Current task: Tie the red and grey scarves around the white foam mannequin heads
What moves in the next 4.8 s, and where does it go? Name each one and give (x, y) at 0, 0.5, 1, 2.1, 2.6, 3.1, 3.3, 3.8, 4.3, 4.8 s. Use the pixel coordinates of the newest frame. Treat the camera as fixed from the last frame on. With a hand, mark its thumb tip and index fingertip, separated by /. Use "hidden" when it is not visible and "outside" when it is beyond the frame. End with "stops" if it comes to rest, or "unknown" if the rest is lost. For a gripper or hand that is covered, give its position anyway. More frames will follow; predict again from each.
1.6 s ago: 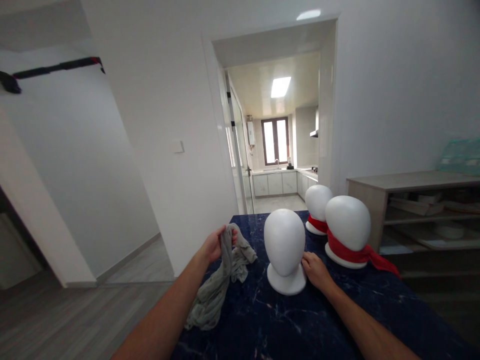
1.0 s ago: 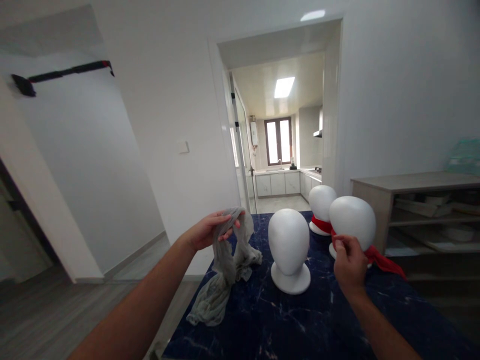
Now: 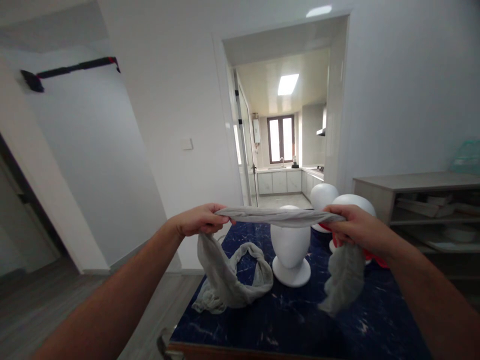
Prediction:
grey scarf: (240, 218) (286, 217) (293, 264) (336, 195) (332, 246) (318, 276) (317, 278) (316, 280) (312, 283) (298, 279)
left hand: (229, 221)/(232, 225) (220, 231)/(224, 230) (241, 190)/(243, 195) (241, 136)/(250, 136) (260, 194)/(258, 190) (251, 237)/(247, 228) (248, 241)/(242, 232) (248, 255)/(247, 245) (305, 278)/(312, 275) (301, 271)/(300, 254)
right hand: (322, 223)/(320, 224) (393, 210)/(411, 227) (367, 282)/(359, 268) (368, 218)/(360, 215) (327, 218)/(332, 219) unknown

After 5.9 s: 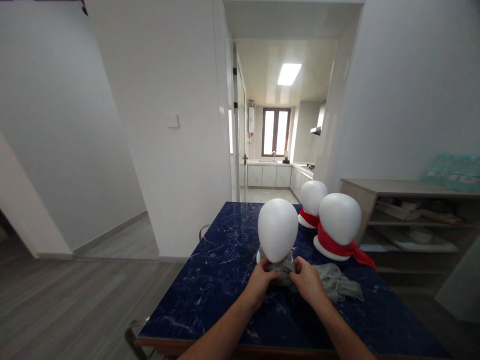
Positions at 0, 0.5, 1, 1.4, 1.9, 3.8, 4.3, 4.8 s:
grey scarf: (283, 273) (279, 279) (288, 278) (301, 276) (304, 276) (359, 291) (363, 295) (370, 300)
white foam mannequin head: (277, 237) (277, 237) (277, 237) (277, 237) (277, 237) (380, 264) (384, 268) (383, 266)
left hand: (281, 275)/(280, 259) (276, 270)/(277, 259) (278, 270)/(276, 261) (274, 266)/(274, 263) (271, 281)/(266, 242) (267, 268)/(270, 250) (267, 269)/(270, 251) (279, 278)/(280, 257)
right hand: (293, 273)/(292, 272) (295, 282)/(283, 268) (294, 291)/(287, 284) (328, 293)/(328, 290) (354, 291)/(355, 285) (369, 289)/(373, 274) (374, 294)/(378, 279) (320, 311)/(319, 314)

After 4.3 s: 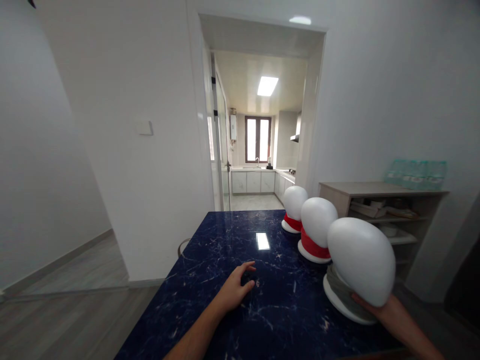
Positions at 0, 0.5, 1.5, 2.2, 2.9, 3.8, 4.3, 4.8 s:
white foam mannequin head: (360, 268) (359, 266) (359, 266) (359, 266) (359, 266) (359, 266) (359, 266) (330, 261)
left hand: (252, 283)/(255, 263) (264, 292)/(265, 268) (269, 285)/(270, 262) (265, 282)/(270, 262) (264, 281)/(270, 263) (264, 278)/(270, 262) (255, 262)/(261, 263) (257, 266)/(261, 264)
right hand: (355, 294)/(357, 277) (307, 321)/(306, 325) (259, 279)/(255, 266) (265, 281)/(255, 268) (264, 281)/(255, 265) (262, 281)/(255, 265) (257, 281)/(251, 268) unknown

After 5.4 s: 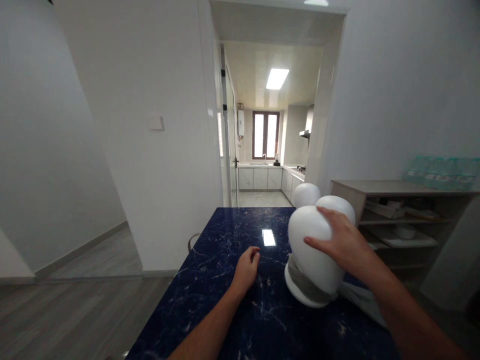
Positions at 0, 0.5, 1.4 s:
grey scarf: (315, 292) (280, 250) (306, 261)
white foam mannequin head: (315, 255) (259, 220) (257, 223)
left hand: (259, 253)/(262, 250) (249, 257)/(249, 243) (250, 261)/(249, 245)
right hand: (308, 236)/(318, 207) (250, 207)/(262, 189) (269, 248)/(267, 238)

